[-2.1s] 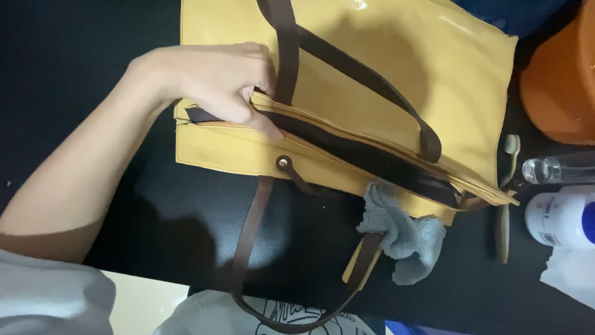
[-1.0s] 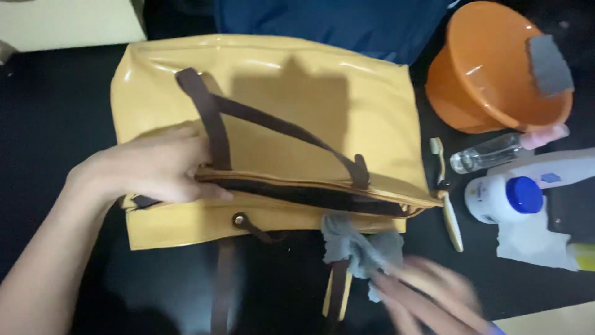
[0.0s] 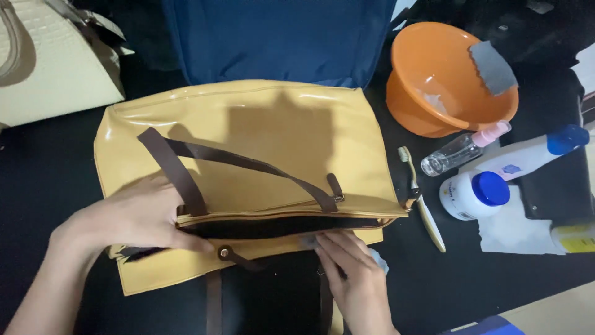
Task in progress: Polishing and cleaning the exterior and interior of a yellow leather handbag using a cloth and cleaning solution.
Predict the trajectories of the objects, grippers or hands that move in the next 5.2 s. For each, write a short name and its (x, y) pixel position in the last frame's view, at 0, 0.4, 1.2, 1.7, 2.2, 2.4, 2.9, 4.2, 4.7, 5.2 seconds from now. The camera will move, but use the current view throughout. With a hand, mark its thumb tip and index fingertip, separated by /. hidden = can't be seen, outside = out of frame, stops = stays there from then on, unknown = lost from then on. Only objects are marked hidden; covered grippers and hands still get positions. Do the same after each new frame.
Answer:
yellow leather handbag with brown straps: (246, 179) (254, 176) (263, 177) (255, 180) (254, 177) (256, 177) (257, 177) (253, 182) stops
grey and lilac cleaning cloth: (342, 249) (326, 250) (341, 252) (353, 254) (392, 230) (336, 235) (240, 261) (178, 244) (171, 236) (266, 241)
left hand: (211, 249)/(207, 211) (216, 248)/(224, 199) (209, 236)/(184, 236) (207, 229)/(179, 231) (214, 224)/(163, 230) (217, 224)/(176, 220) (218, 216)/(169, 213) (216, 185)/(182, 208) (214, 182)/(177, 203) (212, 186)/(174, 210)
right hand: (320, 253)/(317, 238) (335, 256)/(323, 246) unknown

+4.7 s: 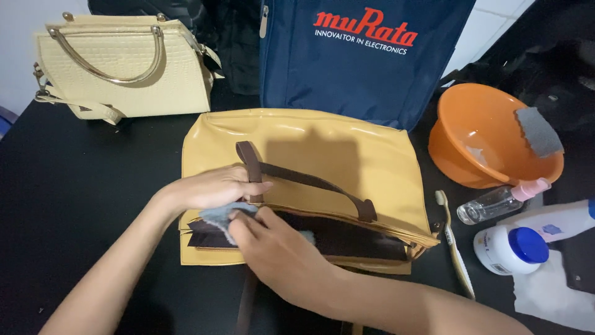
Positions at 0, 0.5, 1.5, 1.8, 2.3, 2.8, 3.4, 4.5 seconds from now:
yellow leather handbag with brown straps: (302, 190) (304, 190) (300, 189) (300, 190) (297, 187) (300, 188) (290, 184) (300, 186)
grey and lilac cleaning cloth: (232, 219) (307, 241) (400, 258) (373, 246) (295, 220) (185, 253) (249, 231) (223, 209)
left hand: (273, 183)/(242, 193) (271, 185)/(239, 198) (273, 190)/(231, 186) (272, 188)/(237, 191) (269, 180)/(275, 188) (272, 190)/(263, 214) (265, 192)/(219, 190) (251, 193)/(238, 209)
right hand: (249, 236)/(243, 231) (252, 225)/(244, 230) (427, 296)/(408, 272) (390, 283)/(357, 246) (317, 242)/(293, 235) (207, 264)/(188, 263) (300, 245)/(258, 245) (201, 246)/(198, 243)

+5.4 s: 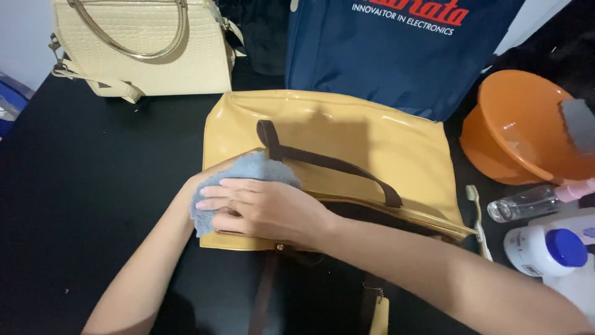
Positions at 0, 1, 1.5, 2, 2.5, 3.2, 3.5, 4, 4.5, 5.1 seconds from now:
grey and lilac cleaning cloth: (240, 183) (248, 201) (308, 203) (342, 214) (335, 214) (386, 235) (343, 228) (354, 225) (386, 245) (373, 237)
left hand: (270, 176)/(264, 187) (292, 176)/(255, 193) (290, 180)/(245, 182) (293, 178)/(246, 178) (293, 182)/(247, 178) (295, 185)/(250, 180) (291, 193)/(250, 183) (294, 220)/(320, 206) (321, 210)/(304, 216) (324, 211)/(304, 221)
right hand: (211, 221)/(224, 215) (221, 225)/(224, 224) (281, 224)/(278, 231) (317, 234)/(294, 222) (324, 247)/(288, 223) (372, 256)/(360, 236) (328, 243)/(320, 228) (327, 243)/(312, 229) (382, 265)/(358, 233) (360, 249)/(343, 232)

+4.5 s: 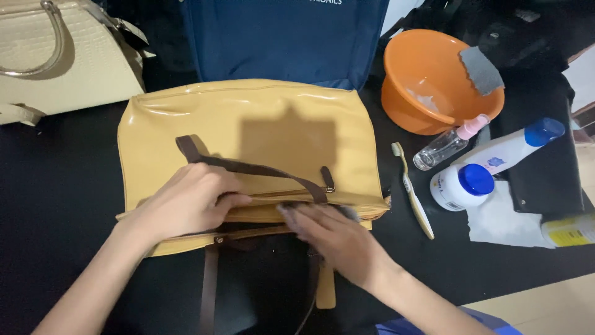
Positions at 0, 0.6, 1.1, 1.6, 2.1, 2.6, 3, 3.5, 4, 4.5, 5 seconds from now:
grey and lilac cleaning cloth: (311, 214) (296, 209) (247, 217) (344, 214) (340, 216) (352, 207) (351, 202) (367, 186) (340, 193) (354, 194) (380, 186)
left hand: (244, 195)/(227, 204) (248, 195)/(229, 209) (244, 198)/(237, 209) (251, 200)/(244, 208) (316, 208)/(306, 195) (318, 180)/(315, 183) (315, 168)/(311, 179) (317, 172)/(313, 175) (319, 174)/(315, 189) (316, 167)/(308, 182) (317, 172)/(310, 179)
right hand: (313, 233)/(283, 209) (287, 224)/(266, 211) (225, 245)/(194, 231) (355, 229)/(323, 215) (355, 218)/(345, 219) (358, 213)/(338, 207) (368, 214)/(344, 207) (383, 193)/(367, 193) (362, 212)/(338, 201) (345, 207)/(311, 197) (386, 204)/(375, 198)

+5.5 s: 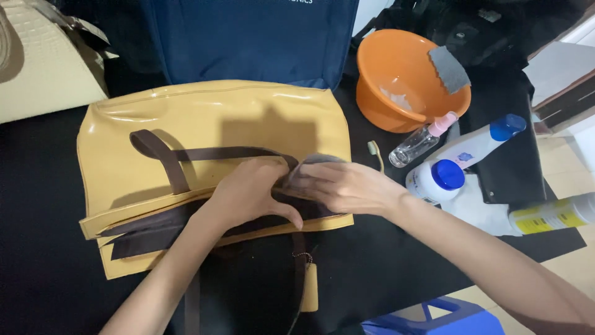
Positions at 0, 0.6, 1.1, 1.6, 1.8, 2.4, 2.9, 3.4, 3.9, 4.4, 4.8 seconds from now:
grey and lilac cleaning cloth: (311, 167) (276, 177) (274, 177) (271, 180) (270, 180) (270, 180) (269, 178) (237, 193) (137, 236) (233, 226) (267, 226)
left hand: (306, 228)/(282, 187) (253, 204)/(258, 185) (241, 199)/(248, 180) (244, 204)/(249, 195) (240, 217)/(249, 206) (282, 247)/(263, 201) (289, 254)/(266, 200) (290, 263)/(258, 217) (292, 271)/(262, 209) (295, 272)/(267, 217) (150, 226)/(130, 202)
right hand: (314, 185)/(302, 184) (291, 193)/(275, 184) (283, 192)/(265, 184) (285, 189)/(274, 180) (286, 190)/(268, 188) (288, 190)/(267, 185) (300, 177)/(266, 182) (230, 211)/(211, 216) (175, 230)/(144, 233) (237, 234)/(233, 219) (282, 212)/(283, 217)

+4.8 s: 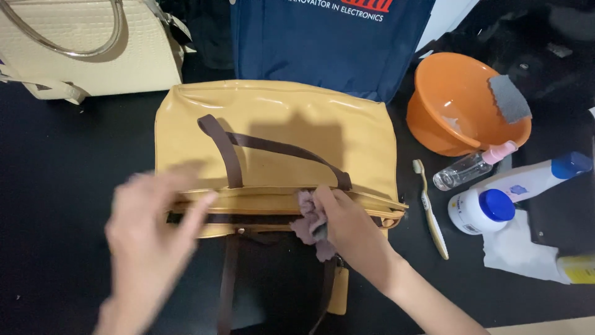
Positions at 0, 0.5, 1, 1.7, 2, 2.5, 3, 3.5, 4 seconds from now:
grey and lilac cleaning cloth: (311, 225) (292, 210) (239, 199) (176, 221) (186, 200) (215, 204) (337, 216) (451, 247) (416, 183)
left hand: (214, 206)/(201, 181) (183, 214)/(169, 187) (171, 208)/(161, 193) (170, 176)/(169, 180) (163, 178)/(173, 174) (168, 183)/(176, 183) (165, 188)/(171, 178) (162, 188)/(170, 175) (107, 197)/(116, 178)
right hand: (327, 215)/(327, 219) (297, 211)/(303, 219) (254, 221)/(242, 217) (182, 246)/(155, 246) (204, 219)/(174, 219) (246, 228)/(228, 215) (378, 241)/(366, 234) (473, 249)/(473, 253) (426, 176)/(418, 162)

